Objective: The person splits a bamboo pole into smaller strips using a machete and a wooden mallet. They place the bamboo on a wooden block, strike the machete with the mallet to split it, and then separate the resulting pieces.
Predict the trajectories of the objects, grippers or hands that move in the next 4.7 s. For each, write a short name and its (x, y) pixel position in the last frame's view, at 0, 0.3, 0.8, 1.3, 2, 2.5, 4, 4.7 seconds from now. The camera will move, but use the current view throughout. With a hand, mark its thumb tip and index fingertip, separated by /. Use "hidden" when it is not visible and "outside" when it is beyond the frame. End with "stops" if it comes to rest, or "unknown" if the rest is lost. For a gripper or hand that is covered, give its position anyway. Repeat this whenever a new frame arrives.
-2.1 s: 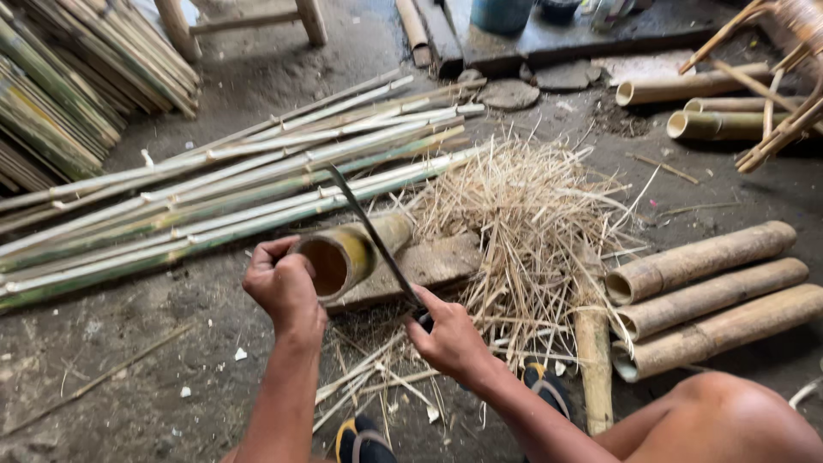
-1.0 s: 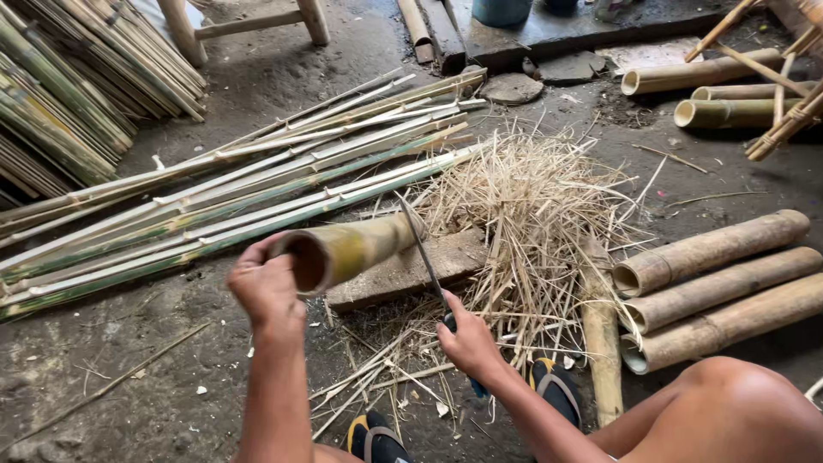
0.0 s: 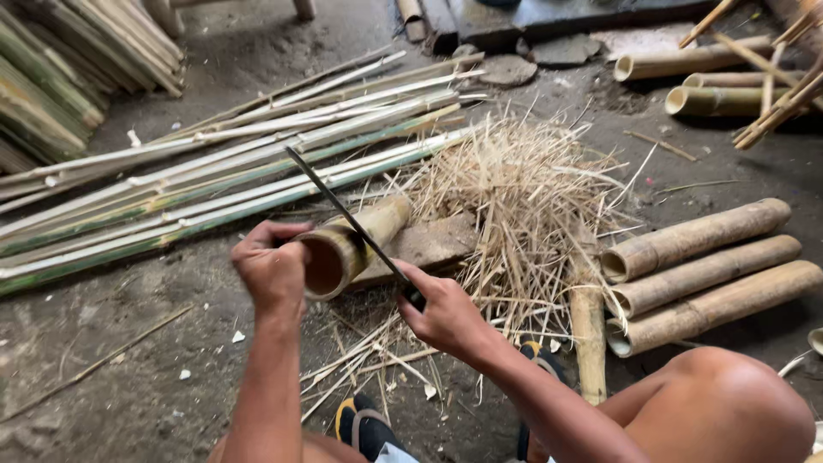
thick hollow green-yellow bamboo pole: (360, 242) (355, 243) (352, 236) (352, 235) (340, 186) (389, 182) (263, 147) (254, 156)
machete with dark blue handle: (369, 240) (402, 246) (349, 240) (390, 253) (399, 243) (438, 249) (395, 236) (378, 204)
left hand: (298, 250)/(303, 230) (295, 250)/(302, 231) (292, 245)/(297, 224) (299, 249)/(296, 224) (283, 174)/(243, 161) (420, 190)/(377, 146) (295, 158)/(184, 138) (297, 166)/(196, 148)
right hand: (400, 300)/(391, 263) (415, 282)/(413, 251) (392, 304)/(383, 262) (395, 293)/(393, 258) (402, 277)/(406, 255) (435, 277)/(439, 254) (400, 271)/(409, 256) (387, 251)/(395, 251)

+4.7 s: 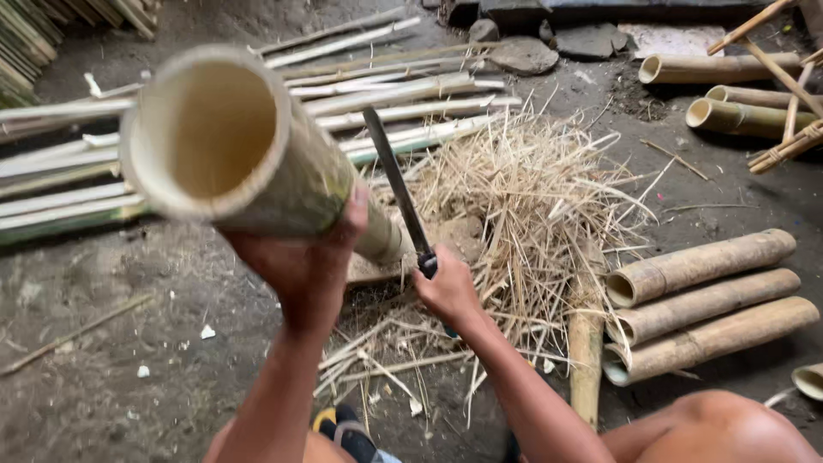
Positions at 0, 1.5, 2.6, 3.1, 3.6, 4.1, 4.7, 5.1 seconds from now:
thick hollow green-yellow bamboo pole: (306, 183) (323, 188) (302, 200) (302, 204) (292, 208) (258, 217) (208, 225) (201, 232)
machete with dark blue handle: (409, 216) (429, 259) (406, 250) (428, 267) (441, 278) (386, 261) (357, 285) (378, 286)
left hand: (363, 205)/(229, 162) (344, 207)/(281, 148) (321, 238)/(267, 169) (314, 230)/(267, 168) (306, 227)/(243, 164) (248, 222)/(135, 165) (177, 224)/(72, 186) (168, 225)/(56, 207)
right hand: (415, 269)/(422, 270) (433, 296)/(439, 292) (412, 296)/(416, 295) (429, 305)/(435, 297) (445, 314)/(451, 305) (419, 330)/(408, 279) (386, 358)/(379, 308) (396, 339)/(392, 291)

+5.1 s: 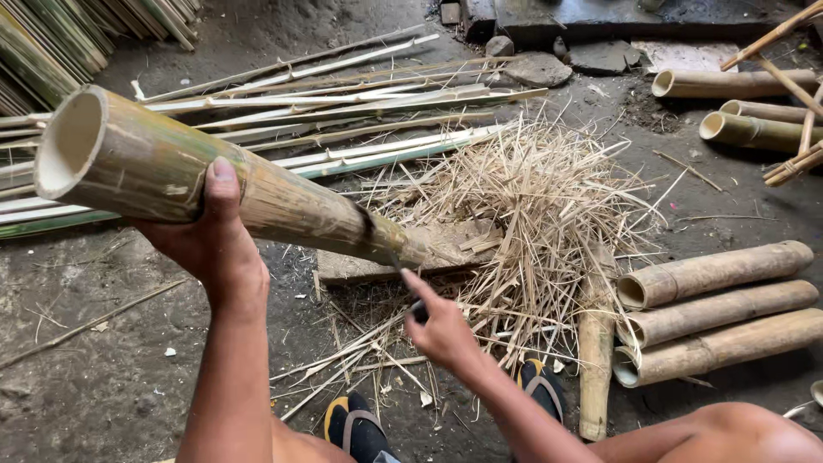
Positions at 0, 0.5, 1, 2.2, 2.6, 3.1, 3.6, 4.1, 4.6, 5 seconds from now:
thick hollow green-yellow bamboo pole: (244, 193) (240, 200) (288, 173) (216, 194) (235, 184) (244, 193) (233, 188) (232, 188) (261, 182) (282, 178)
machete with dark blue handle: (396, 264) (399, 272) (453, 277) (379, 260) (430, 260) (440, 273) (427, 268) (409, 259) (448, 279) (456, 295)
left hand: (220, 181)/(126, 167) (214, 179)/(108, 179) (247, 184)/(199, 109) (152, 155)/(70, 183) (184, 149)/(99, 167) (214, 163)/(122, 157) (215, 163)/(111, 178) (215, 158)/(109, 190) (233, 180)/(173, 128) (232, 197)/(162, 109)
right hand: (413, 313)/(409, 269) (411, 321)/(410, 275) (454, 314)/(459, 281) (404, 318)/(389, 271) (435, 297)/(433, 258) (449, 309)/(443, 270) (439, 305)/(434, 268) (414, 304)/(418, 267) (452, 323)/(457, 290) (459, 338)/(459, 309)

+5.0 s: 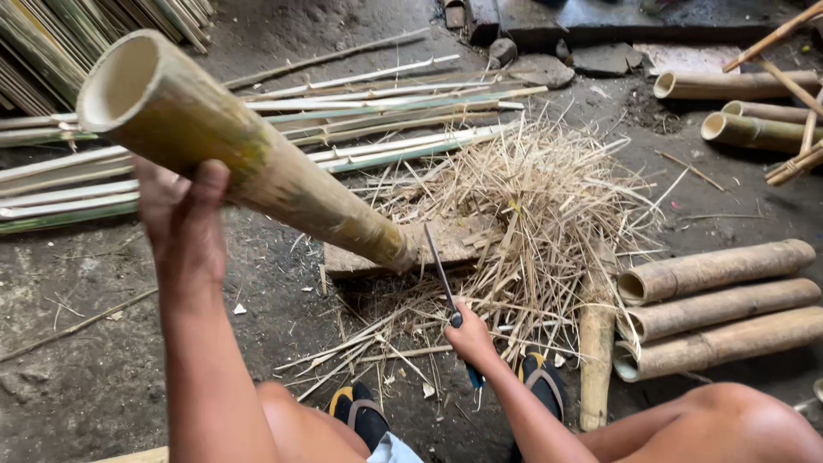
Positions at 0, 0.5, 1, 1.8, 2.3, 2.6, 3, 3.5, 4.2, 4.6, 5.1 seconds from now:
thick hollow green-yellow bamboo pole: (270, 167) (252, 164) (244, 173) (227, 172) (215, 166) (225, 170) (222, 173) (209, 183) (238, 171) (262, 172) (249, 169)
machete with dark blue handle: (447, 289) (399, 267) (410, 267) (423, 263) (396, 258) (426, 257) (420, 256) (416, 253) (437, 274) (367, 252) (389, 268)
left hand: (222, 182)/(157, 105) (250, 166)/(188, 126) (248, 184)/(193, 142) (236, 179)/(175, 136) (211, 160)/(149, 140) (218, 167)/(162, 140) (216, 162)/(131, 154) (198, 161)/(117, 181) (238, 175)/(184, 137) (248, 173)/(187, 137) (246, 162)/(135, 150)
right hand: (451, 330)/(451, 303) (406, 313)/(407, 267) (417, 316)/(419, 278) (419, 287)/(419, 259) (406, 304)/(406, 267) (426, 289)/(427, 253) (416, 296)/(418, 263) (410, 287)/(414, 257) (439, 305)/(439, 283) (397, 315)/(393, 271) (398, 308)/(401, 271)

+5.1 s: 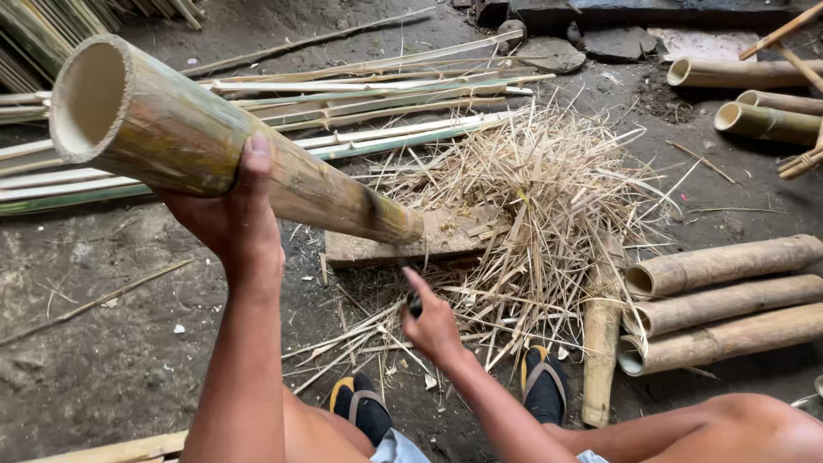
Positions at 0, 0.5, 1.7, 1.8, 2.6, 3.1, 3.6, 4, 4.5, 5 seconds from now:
thick hollow green-yellow bamboo pole: (260, 162) (251, 169) (297, 186) (300, 186) (308, 152) (308, 177) (324, 185) (327, 166) (531, 324) (511, 327)
machete with dark blue handle: (399, 264) (432, 257) (399, 262) (434, 271) (408, 236) (410, 252) (426, 255) (460, 276) (480, 314) hidden
left hand: (257, 155)/(140, 139) (240, 158)/(125, 155) (295, 216)/(250, 149) (294, 210)/(253, 143) (325, 152)/(226, 104) (315, 200)/(269, 142) (324, 225)/(279, 143) (335, 195)/(325, 137) (499, 333)/(489, 254) (504, 339)/(483, 273)
right hand: (406, 305)/(410, 267) (430, 294)/(430, 272) (415, 323)/(416, 289) (426, 310)/(430, 285) (430, 313)/(426, 273) (428, 321)/(428, 284) (436, 316)/(437, 291) (461, 321)/(473, 277) (458, 330)/(473, 274) (450, 304)/(455, 260)

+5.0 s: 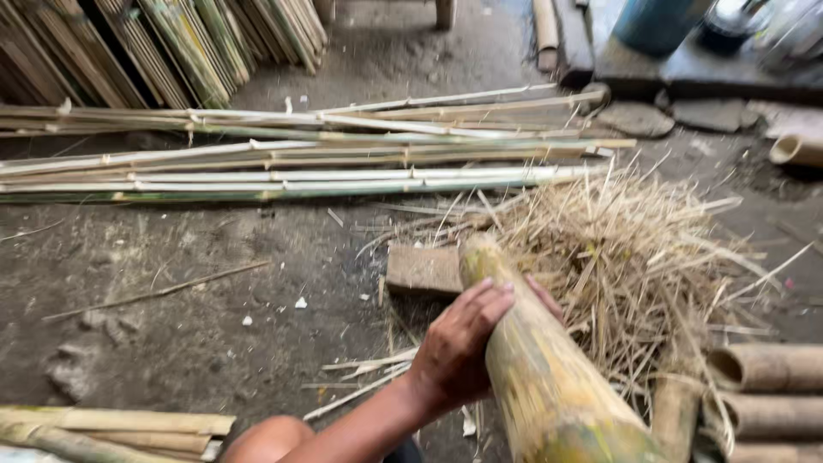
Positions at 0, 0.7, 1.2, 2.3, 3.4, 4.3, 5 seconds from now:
thick hollow green-yellow bamboo pole: (540, 360) (583, 375) (574, 371) (587, 362) (425, 154) (455, 174) (474, 176)
machete with dark blue handle: hidden hidden hidden hidden (503, 313) (537, 216) (514, 182)
left hand: (529, 370)/(511, 297) (559, 374)/(549, 303) (556, 369)/(543, 307) (576, 373)/(561, 312) (456, 198)/(407, 122) (477, 201)/(442, 135) (483, 222)/(460, 146)
right hand: (481, 327)/(493, 285) (508, 322)/(517, 289) (513, 315)/(515, 286) (536, 314)/(532, 297) (496, 363)/(521, 339) (531, 275)/(545, 251) (522, 292)/(529, 268)

